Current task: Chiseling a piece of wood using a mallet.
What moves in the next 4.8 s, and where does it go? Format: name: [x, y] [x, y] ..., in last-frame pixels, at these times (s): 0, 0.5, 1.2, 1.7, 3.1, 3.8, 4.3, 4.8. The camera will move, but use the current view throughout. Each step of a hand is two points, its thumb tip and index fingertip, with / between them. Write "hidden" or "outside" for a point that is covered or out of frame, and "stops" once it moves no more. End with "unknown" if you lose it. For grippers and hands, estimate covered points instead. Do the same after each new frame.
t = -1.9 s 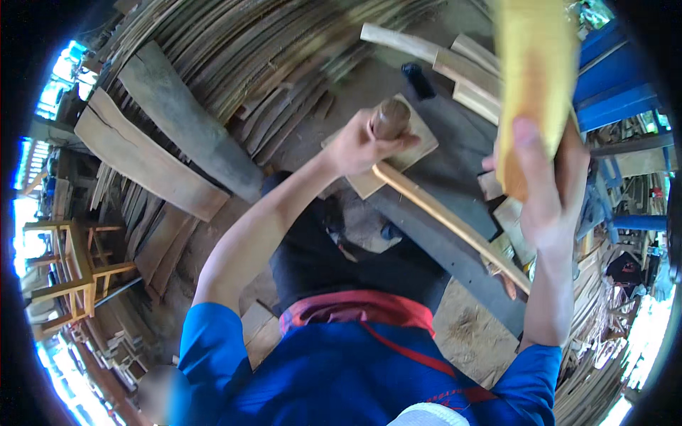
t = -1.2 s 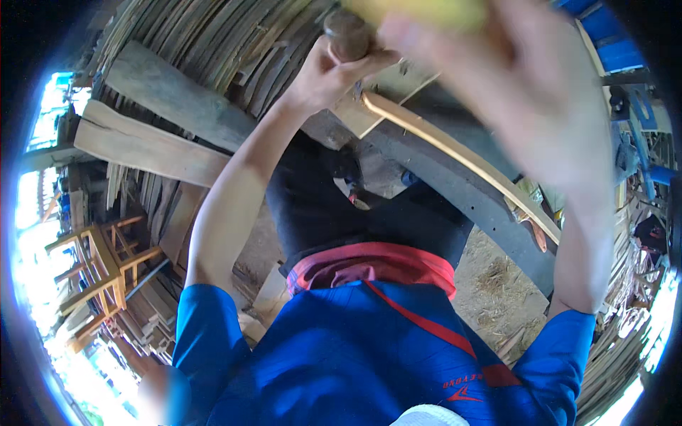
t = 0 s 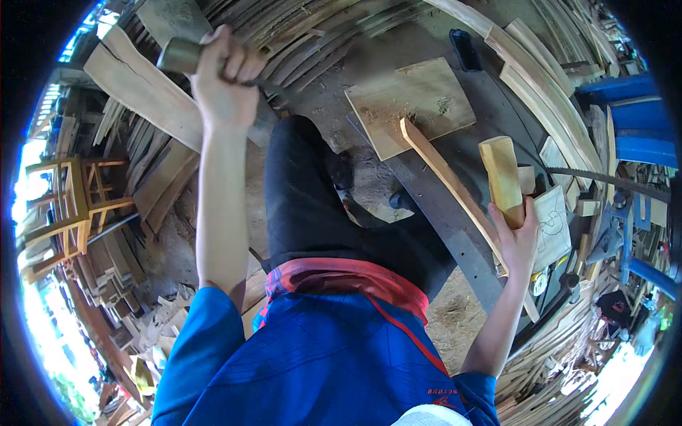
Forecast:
wooden-handled chisel: [222, 67] [301, 162] [326, 173] [334, 193] [334, 210] [300, 177] [257, 168] [320, 172]
yellowish wooden block mallet: [503, 181] [500, 153] [493, 153] stops
long curved wooden strip: [469, 208] [469, 208] [473, 208] [459, 223] [476, 286] [442, 238] [436, 204] [474, 217]
left hand: [224, 33]/[224, 51] [328, 173]/[346, 141] [354, 186]/[376, 135] [357, 211]/[386, 139] [365, 242]/[390, 214] [339, 192]/[342, 177] [290, 166]/[290, 162] [351, 183]/[340, 164]
right hand: [493, 203]/[512, 199] [488, 166]/[509, 173] [457, 198]/[468, 192] [451, 220]/[465, 207] [458, 279]/[471, 268] [420, 246]/[437, 212] [420, 201]/[430, 187] [457, 204]/[475, 206]

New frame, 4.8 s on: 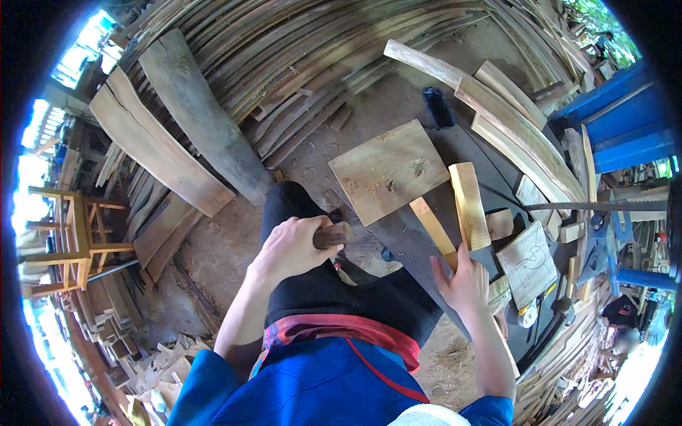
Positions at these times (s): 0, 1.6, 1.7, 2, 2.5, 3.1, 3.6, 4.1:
wooden-handled chisel: [314, 239] [339, 144] [331, 134] [339, 134] [347, 126] [362, 132] [331, 121] [350, 115]
long curved wooden strip: [458, 268] [471, 308] stops
left hand: [341, 248]/[331, 231] [349, 123]/[346, 123] [341, 112]/[338, 113] [354, 121]/[347, 123] [352, 111]/[356, 113] [365, 118]/[364, 124] [324, 86]/[321, 105] [362, 102]/[358, 91]
right hand: [441, 259]/[459, 258] [377, 225]/[406, 179] [378, 224]/[405, 178] [383, 223]/[410, 177] [385, 223]/[409, 178] [383, 224]/[407, 178] [384, 221]/[406, 177] [389, 221]/[408, 179]

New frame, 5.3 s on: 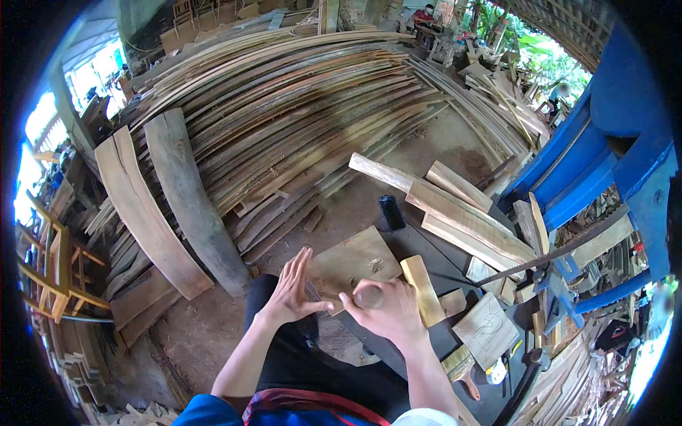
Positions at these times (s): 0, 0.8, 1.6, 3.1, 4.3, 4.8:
wooden-handled chisel: [365, 296] [332, 271] [437, 343] [429, 352] [406, 337] [393, 340]
long curved wooden strip: hidden hidden [422, 362] [419, 356] [418, 355] [391, 349]
left hand: [335, 308]/[312, 254] [335, 312]/[295, 265] [378, 322]/[375, 288] [378, 314]/[380, 289] [341, 284]/[339, 266] [326, 303]/[312, 276]
right hand: [346, 296]/[364, 297] [320, 266]/[329, 251] [423, 335]/[433, 325] [418, 343]/[426, 335] [399, 342]/[402, 331] [383, 338]/[386, 327]

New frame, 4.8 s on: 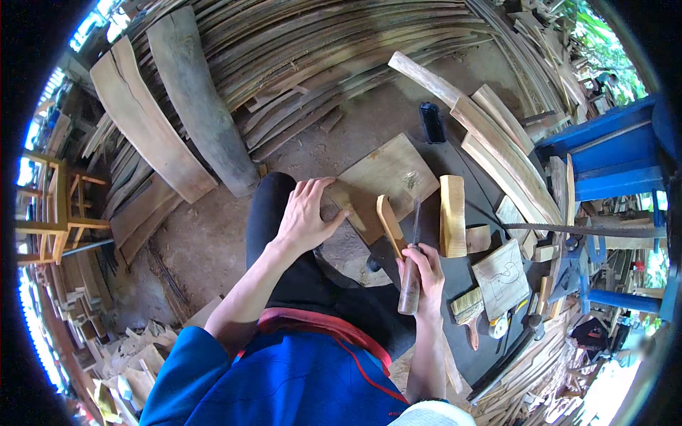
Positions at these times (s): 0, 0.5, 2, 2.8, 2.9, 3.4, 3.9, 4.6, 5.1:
wooden-handled chisel: [412, 266] [409, 270] [422, 278] [426, 244] [408, 228] [409, 219] [324, 190] [309, 125] [343, 129]
long curved wooden strip: [413, 279] [413, 278] [426, 272] [418, 264] [434, 284] [429, 274] stops
left hand: [343, 212]/[331, 179] [386, 229]/[374, 191] [375, 216]/[355, 193] [368, 211]/[357, 193] [356, 209]/[352, 177] [370, 239]/[392, 211] [352, 200]/[350, 201] [333, 109]/[321, 131] [369, 121]/[358, 138]
right hand: [401, 261]/[407, 250] [398, 267]/[404, 253] [419, 282]/[422, 268] [408, 235]/[423, 224] [388, 219]/[404, 207] [371, 217]/[406, 172] [470, 173]/[499, 149] [432, 213]/[458, 199] [428, 216]/[458, 201]

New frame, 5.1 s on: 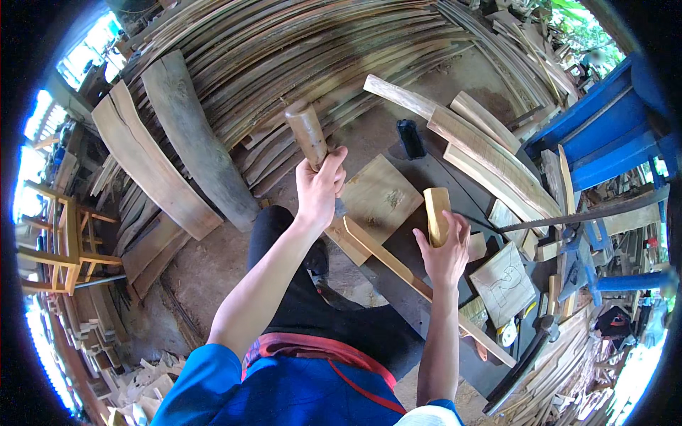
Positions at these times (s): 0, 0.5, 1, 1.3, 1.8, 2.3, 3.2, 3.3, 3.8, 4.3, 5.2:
wooden-handled chisel: [318, 158] [325, 160] [327, 172] [338, 169] [349, 179] [337, 170] [341, 165] [349, 166] [355, 162] [315, 169] [352, 177]
left hand: [341, 147]/[332, 164] [348, 152]/[343, 168] [352, 164]/[345, 173] [353, 178]/[351, 175] [387, 186]/[377, 181] [369, 180]/[354, 188] [376, 181]/[356, 187] [383, 183]/[357, 191] [384, 178]/[370, 186] [345, 168]/[324, 175] [381, 192]/[366, 194]
right hand: [419, 231]/[447, 213] [422, 232]/[446, 212] [420, 232]/[445, 214] [419, 231]/[444, 213] [425, 231]/[448, 211] [427, 229]/[447, 211] stops

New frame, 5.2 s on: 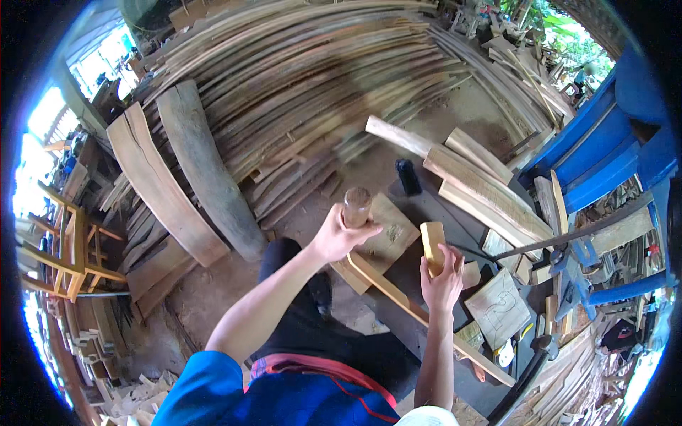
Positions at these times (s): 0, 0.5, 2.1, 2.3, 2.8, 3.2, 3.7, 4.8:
wooden-handled chisel: [355, 215] [353, 217] [354, 221] [352, 220] [336, 215] [333, 220] [300, 202] [337, 222]
yellowish wooden block mallet: [434, 249] [434, 250] [447, 223] [439, 240] [434, 243] [437, 246] [438, 240] [431, 244]
left hand: [380, 229]/[367, 230] [379, 229]/[366, 231] [379, 234]/[367, 237] [376, 230]/[366, 235] [363, 221]/[348, 221] [358, 220]/[345, 223] [323, 196]/[307, 207] [363, 231]/[348, 230]
right hand: [428, 260]/[443, 247] [426, 261]/[442, 248] [439, 249]/[470, 224] [427, 262]/[455, 241] [425, 259]/[449, 244] [427, 262]/[451, 246] [428, 256]/[451, 240] [422, 262]/[446, 247]

